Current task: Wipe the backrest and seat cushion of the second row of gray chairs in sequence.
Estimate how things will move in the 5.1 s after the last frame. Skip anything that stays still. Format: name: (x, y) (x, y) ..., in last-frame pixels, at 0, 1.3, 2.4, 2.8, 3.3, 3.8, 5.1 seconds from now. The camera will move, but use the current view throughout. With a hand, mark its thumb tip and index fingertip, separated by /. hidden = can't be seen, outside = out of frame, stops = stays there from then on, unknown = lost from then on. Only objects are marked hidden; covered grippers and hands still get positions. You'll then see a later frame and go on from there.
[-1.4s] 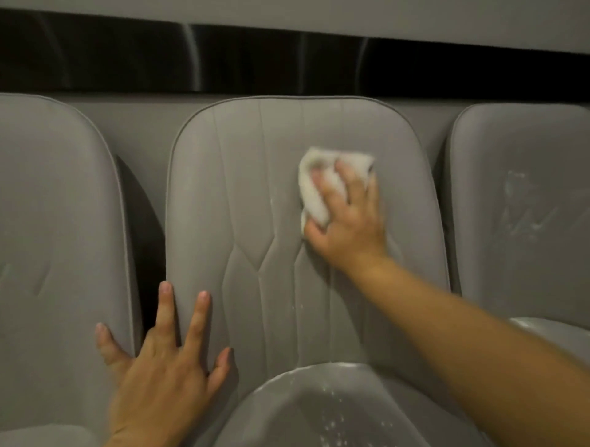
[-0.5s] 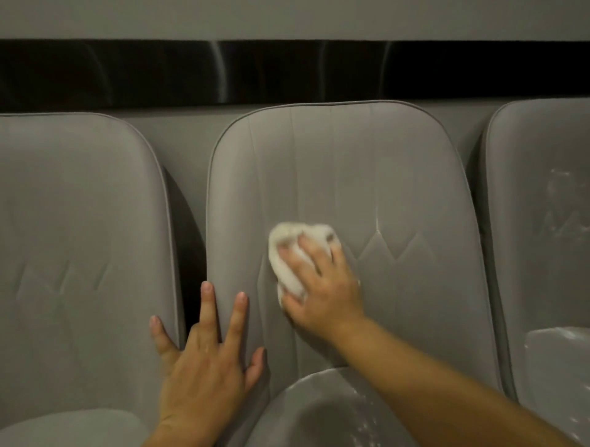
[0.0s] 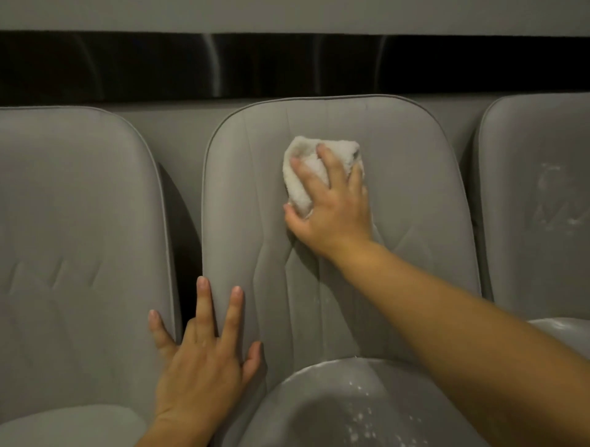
white cleaning cloth: (316, 170) (371, 189) (340, 388) (336, 283) (331, 356) (296, 294) (287, 278)
left hand: (254, 345)/(227, 288) (252, 340)/(226, 284) (246, 357)/(230, 291) (249, 356)/(230, 290) stops
right hand: (290, 204)/(296, 158) (359, 222)/(365, 175) (319, 366)/(335, 363) (337, 296)/(332, 261) (326, 351)/(318, 327) (277, 324)/(288, 280) (275, 303)/(278, 265)

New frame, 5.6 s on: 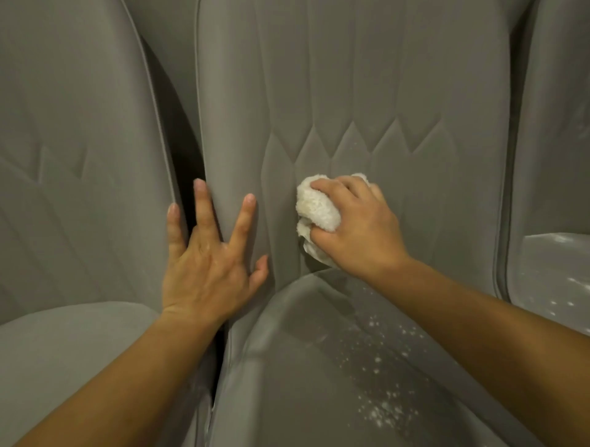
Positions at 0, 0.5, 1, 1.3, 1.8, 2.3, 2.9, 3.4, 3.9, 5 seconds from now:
white cleaning cloth: (320, 210) (302, 272) (299, 287) (310, 277) (325, 280) (286, 303) (360, 270) (326, 272) (356, 277) (402, 281)
right hand: (309, 225)/(312, 185) (297, 290)/(290, 262) (289, 291)/(299, 271) (302, 270)/(311, 259) (313, 291)/(316, 263) (277, 310)/(270, 278) (353, 273)/(355, 255) (314, 275)/(311, 266) (352, 263)/(358, 260) (393, 270)/(392, 268)

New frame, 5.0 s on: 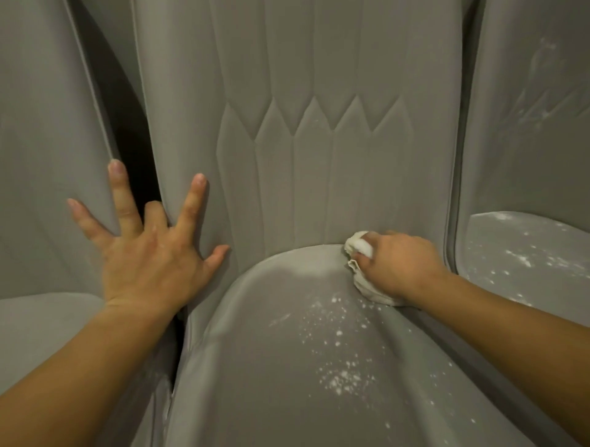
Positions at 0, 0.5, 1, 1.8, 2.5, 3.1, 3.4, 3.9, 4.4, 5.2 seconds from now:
white cleaning cloth: (362, 258) (315, 260) (274, 262) (283, 258) (287, 260) (292, 253) (353, 250) (260, 308) (297, 307) (320, 335)
left hand: (228, 242)/(182, 166) (227, 243)/(186, 170) (227, 243)/(184, 165) (227, 244)/(183, 167) (227, 243)/(185, 166) (216, 262)/(187, 195) (195, 353)/(158, 297) (193, 380)/(141, 314) (206, 391)/(173, 331) (259, 434)/(230, 348)
right hand: (354, 248)/(354, 247) (312, 251)/(318, 251) (274, 271)/(269, 265) (293, 266)/(280, 252) (282, 255)/(284, 251) (296, 261)/(282, 256) (359, 269)/(347, 257) (260, 316)/(249, 294) (297, 319)/(282, 290) (322, 348)/(307, 316)

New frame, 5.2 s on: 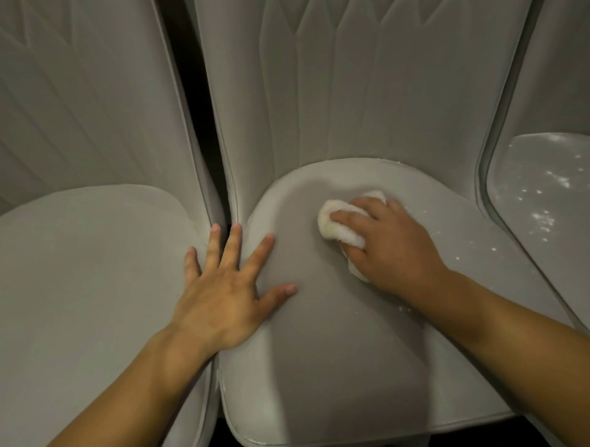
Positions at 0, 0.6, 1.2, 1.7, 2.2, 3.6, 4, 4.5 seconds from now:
white cleaning cloth: (344, 227) (344, 265) (368, 276) (331, 319) (353, 163) (410, 202) (367, 201) (407, 165)
left hand: (292, 282)/(269, 229) (293, 280)/(269, 229) (295, 283)/(270, 230) (295, 284)/(270, 229) (295, 286)/(269, 231) (292, 284)/(260, 230) (292, 285)/(257, 231) (359, 232)/(329, 180)
right hand: (345, 237)/(334, 212) (353, 286)/(330, 255) (371, 300)/(354, 270) (334, 354)/(316, 315) (361, 179)/(345, 168) (402, 189)/(402, 189) (356, 233)/(364, 196) (399, 190)/(397, 166)

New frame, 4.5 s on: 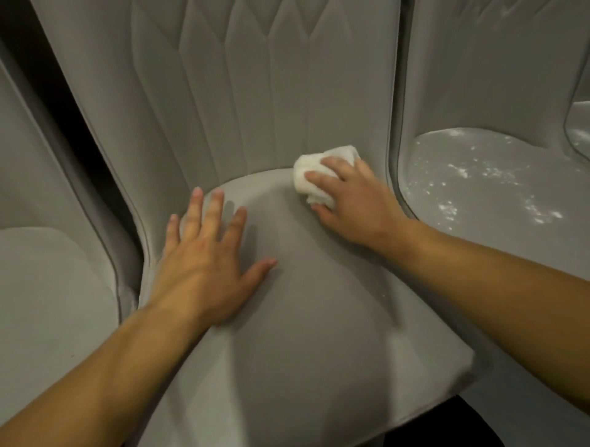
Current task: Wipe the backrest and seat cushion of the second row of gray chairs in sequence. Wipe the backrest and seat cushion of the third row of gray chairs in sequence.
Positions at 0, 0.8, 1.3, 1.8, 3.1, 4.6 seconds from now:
white cleaning cloth: (319, 174) (354, 200) (405, 216) (370, 221) hidden (512, 79)
left hand: (272, 250)/(240, 199) (272, 239)/(244, 201) (274, 240)/(243, 203) (296, 241)/(255, 208) unknown
right hand: (314, 199)/(311, 176) (351, 206)/(365, 191) (408, 235)/(401, 207) (369, 235)/(364, 203) unknown

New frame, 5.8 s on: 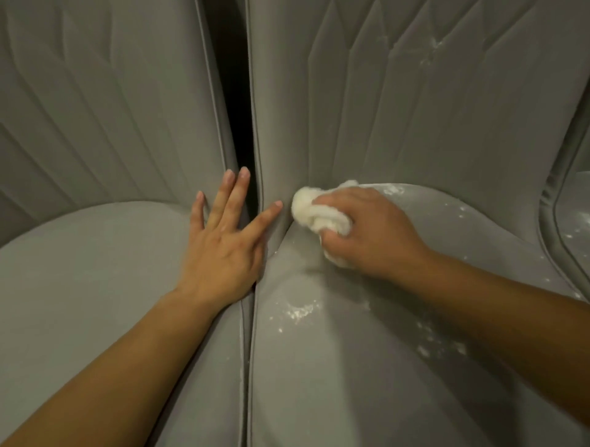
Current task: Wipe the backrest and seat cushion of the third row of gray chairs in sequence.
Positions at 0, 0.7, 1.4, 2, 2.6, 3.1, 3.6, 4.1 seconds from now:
white cleaning cloth: (320, 216) (274, 239) (270, 243) (277, 285) (380, 218) (355, 181) (422, 182) (361, 180)
left hand: (260, 233)/(273, 199) (254, 229)/(198, 180) (253, 247)/(193, 188) (253, 246)/(196, 183) (306, 249)/(295, 201) (323, 228)/(315, 205) (318, 223)/(304, 205) (322, 223)/(304, 206)
right hand: (323, 232)/(310, 210) (281, 266)/(266, 233) (273, 271)/(258, 239) (267, 339)/(263, 296) (374, 241)/(374, 215) (351, 209)/(348, 193) (422, 194)/(413, 189) (362, 194)/(352, 187)

